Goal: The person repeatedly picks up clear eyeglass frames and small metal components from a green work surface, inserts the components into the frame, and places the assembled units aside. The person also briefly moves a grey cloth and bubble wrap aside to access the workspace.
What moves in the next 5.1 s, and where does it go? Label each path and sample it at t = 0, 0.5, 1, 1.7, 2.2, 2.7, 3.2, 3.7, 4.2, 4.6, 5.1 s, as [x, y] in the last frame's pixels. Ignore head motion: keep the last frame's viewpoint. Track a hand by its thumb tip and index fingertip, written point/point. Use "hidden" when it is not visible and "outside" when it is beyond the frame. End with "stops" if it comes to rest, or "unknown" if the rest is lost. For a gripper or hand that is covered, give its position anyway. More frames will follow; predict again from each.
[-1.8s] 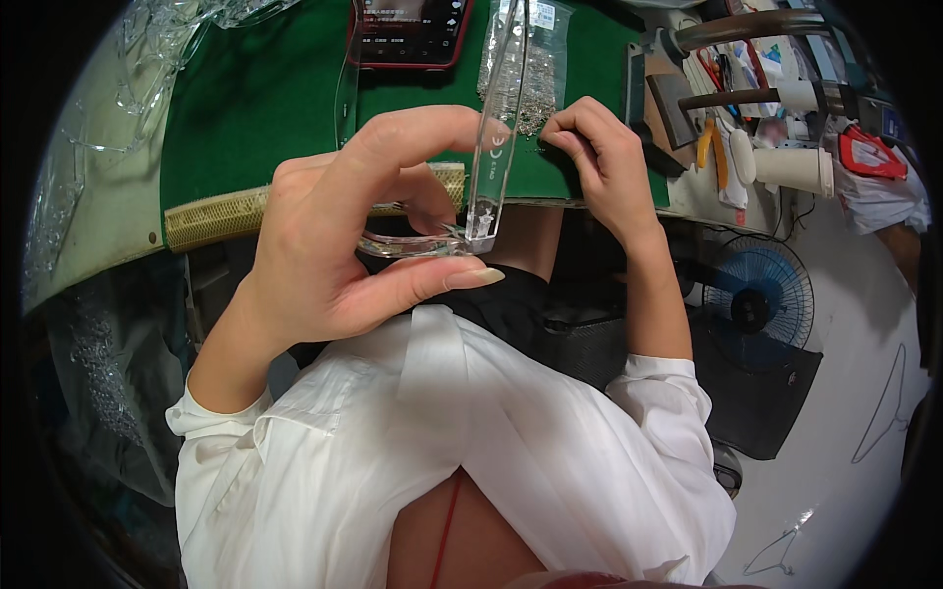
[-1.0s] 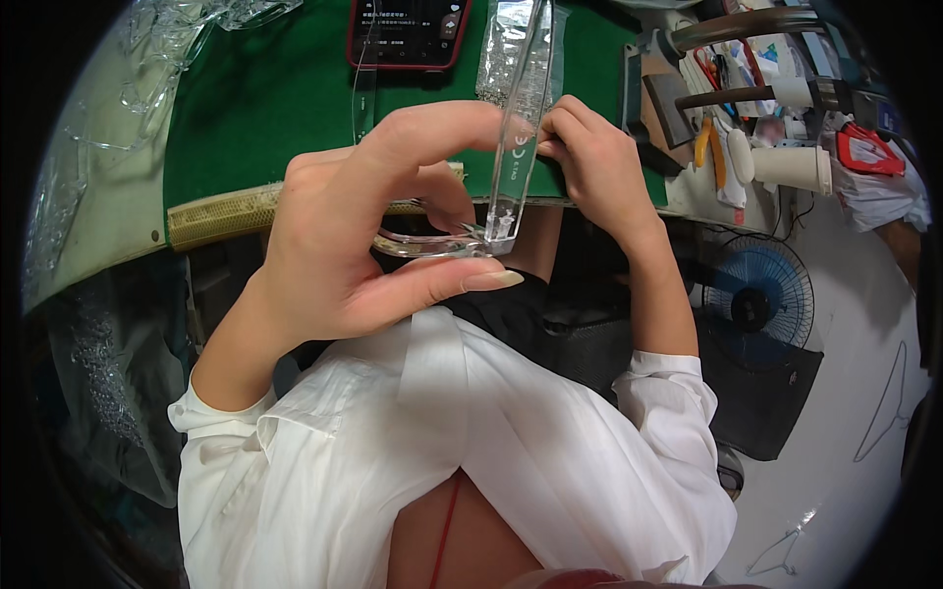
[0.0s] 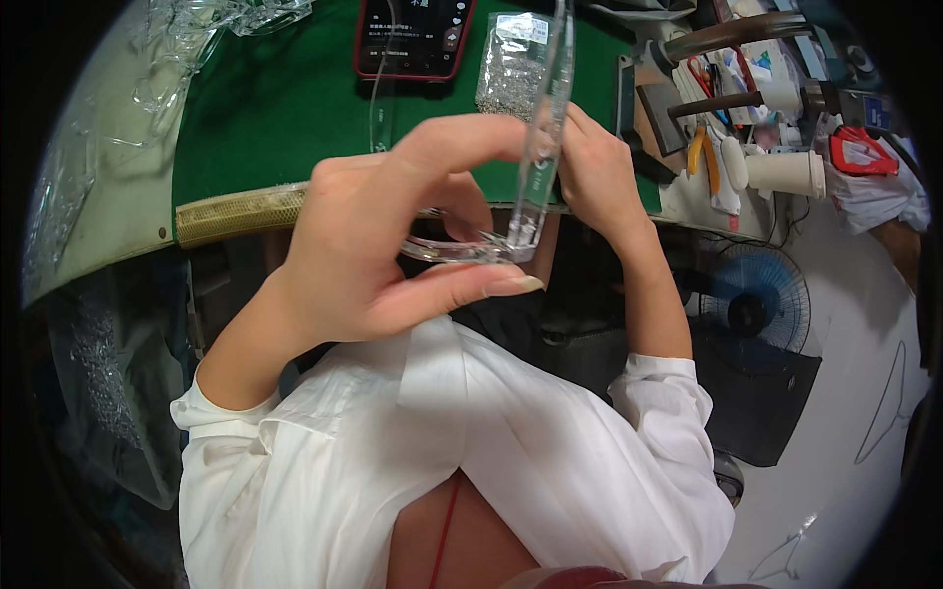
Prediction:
clear eyeglass frame: [480, 247] [470, 216] [461, 215] [579, 222] [601, 225] [598, 217] [596, 219] [601, 215] [596, 213] [610, 210] [681, 151]
left hand: [497, 281]/[511, 134] [510, 262]/[492, 103] [498, 263]/[482, 110] [580, 260]/[597, 139] [600, 256]/[636, 148] [597, 254]/[622, 144] [600, 251]/[620, 136] [608, 252]/[621, 138] [601, 245]/[616, 128] [615, 247]/[629, 130] [668, 164]/[691, 92]
right hand: [543, 140]/[551, 138] [541, 145]/[547, 143] [537, 161]/[546, 150] [625, 164]/[626, 165] [636, 215]/[651, 196] [635, 205]/[648, 187] [628, 199]/[645, 184] [633, 190]/[653, 183] [659, 189]/[657, 182] [653, 194]/[661, 180] [705, 164]/[694, 127]

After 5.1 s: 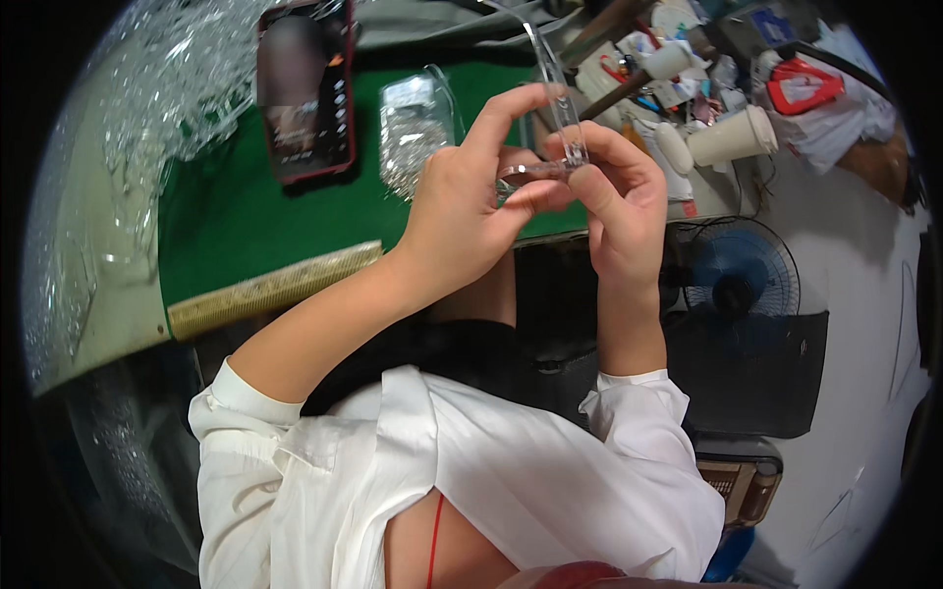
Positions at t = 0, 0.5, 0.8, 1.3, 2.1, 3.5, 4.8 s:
clear eyeglass frame: [548, 168] [652, 93] [647, 79] [655, 74] [211, 320] [255, 305] [495, 254]
black press lever with red knob: [843, 65] [843, 65] [843, 65] [852, 91] hidden hidden hidden
left hand: [547, 183]/[545, 104] [628, 109]/[631, 101] [640, 102]/[641, 96] [638, 98]/[641, 91] [141, 300]/[169, 212] [231, 336]/[241, 166] [516, 284]/[493, 170]
right hand: [568, 173]/[554, 139] [678, 84]/[666, 84] [802, 91]/[795, 77] [866, 119]/[864, 98] [474, 218]/[468, 194] [447, 212]/[453, 206] [485, 233]/[508, 214]

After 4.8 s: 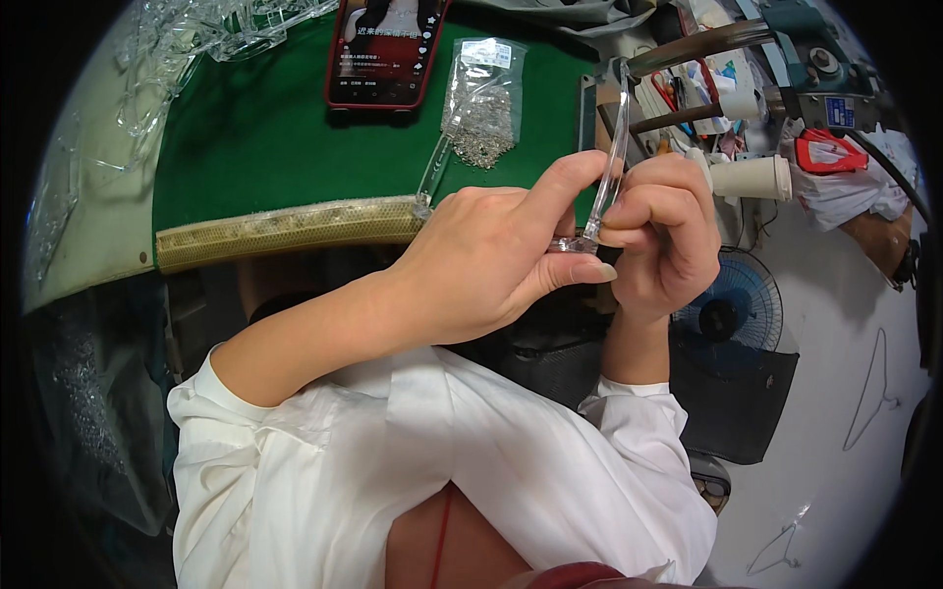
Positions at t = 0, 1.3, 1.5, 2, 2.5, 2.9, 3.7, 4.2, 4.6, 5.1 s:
clear eyeglass frame: [582, 239] [582, 233] [581, 231] [593, 219] [689, 156] [732, 133] [735, 134] [665, 111] [40, 372] [55, 217]
black press lever with red knob: [887, 165] [887, 165] [887, 165] [887, 165] [887, 165] [887, 165] [850, 200] [882, 159] stops
left hand: [596, 272]/[597, 156] [604, 270]/[591, 157] [603, 267]/[590, 154] [611, 250]/[594, 137] [667, 177]/[669, 122] [683, 149]/[668, 135] [702, 143]/[677, 135] [652, 163]/[647, 151] unknown
right hand: [594, 216]/[616, 204] [597, 214]/[611, 197] [599, 215]/[612, 198] [614, 194]/[615, 184] [690, 161]/[673, 136] [733, 128]/[724, 119] [880, 236]/[881, 216] [771, 159]/[798, 151] [635, 159]/[643, 151] [607, 166]/[608, 158]

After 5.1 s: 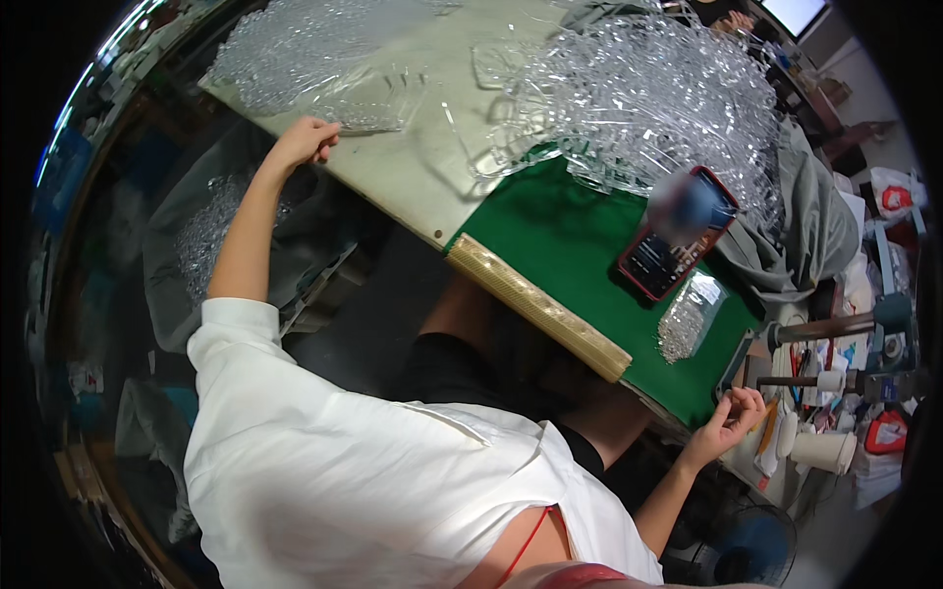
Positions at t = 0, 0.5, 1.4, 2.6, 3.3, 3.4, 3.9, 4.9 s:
clear eyeglass frame: [351, 112] [388, 100] hidden hidden hidden hidden hidden hidden
clear eyeglass frame: [483, 155] [480, 148] [517, 303] [604, 383] [681, 417] [686, 422] [689, 425] [666, 370]
left hand: [340, 126]/[333, 144] [497, 181]/[500, 160] [567, 308]/[590, 270] [623, 406]/[670, 341] [680, 439]/[724, 386] [682, 440]/[725, 389] [681, 441]/[725, 397] [685, 407]/[724, 327]
right hand: [730, 395]/[734, 391] [732, 408]/[735, 407] [679, 384]/[680, 369] [669, 376]/[677, 375] [726, 426]/[726, 416] [723, 425]/[727, 417] [711, 423]/[726, 416] [673, 379]/[678, 378]

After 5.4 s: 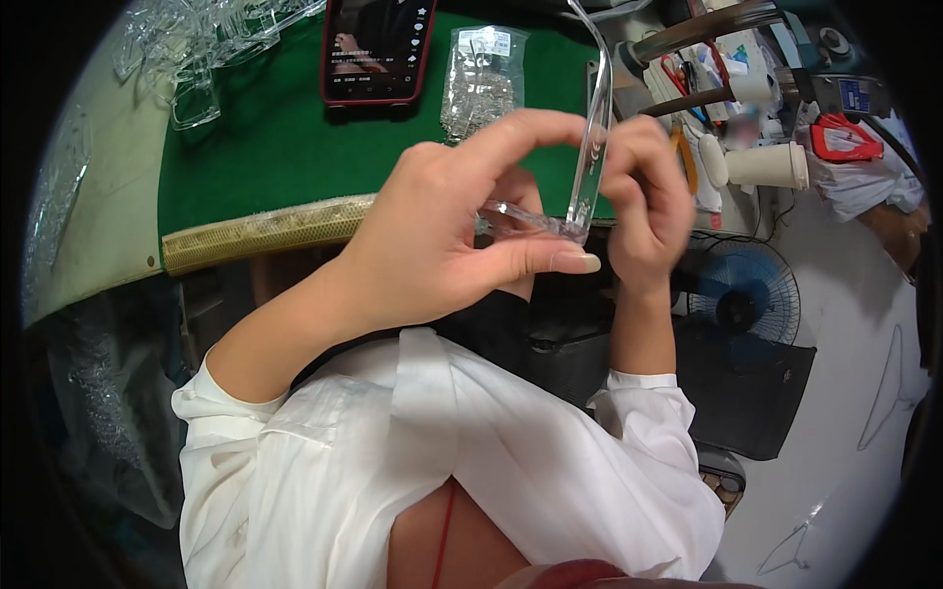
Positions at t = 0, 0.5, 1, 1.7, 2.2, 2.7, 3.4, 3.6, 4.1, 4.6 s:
clear eyeglass frame: [542, 222] [557, 228] [609, 176] [728, 116] [737, 104] [681, 129] [222, 262] [281, 271] [352, 235] [360, 236]
left hand: [558, 265]/[573, 141] [566, 268]/[588, 157] [591, 198]/[623, 102] [708, 119]/[709, 114] [715, 116]/[716, 109] [675, 186]/[724, 116] [141, 240]/[225, 132] [296, 281]/[329, 106] [352, 262]/[349, 63] [354, 276]/[356, 65]
right hand: [586, 172]/[591, 172] [593, 218]/[611, 193] [639, 192]/[626, 140] [759, 107]/[743, 109] unknown

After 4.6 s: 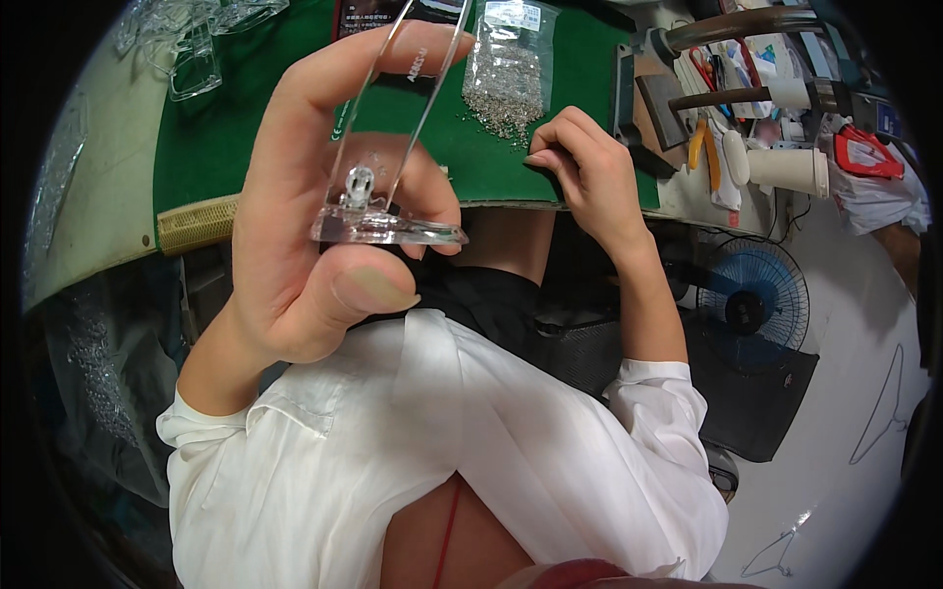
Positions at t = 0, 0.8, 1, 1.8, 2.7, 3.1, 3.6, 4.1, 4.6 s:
clear eyeglass frame: [377, 224] [632, 231] [631, 229] [626, 224] [693, 150] [757, 124] [756, 102] [760, 99] [49, 339]
left hand: [382, 300]/[375, 25] [645, 272]/[645, 132] [643, 271]/[642, 131] [651, 274]/[635, 134] [708, 185]/[703, 83] [721, 139]/[703, 124] [742, 122]/[717, 108] [744, 126]/[724, 113] unknown
right hand: [533, 155]/[545, 145] [644, 205]/[668, 193] [645, 211]/[668, 193] [647, 204]/[664, 181] [723, 169]/[695, 135] [793, 131]/[776, 117] unknown

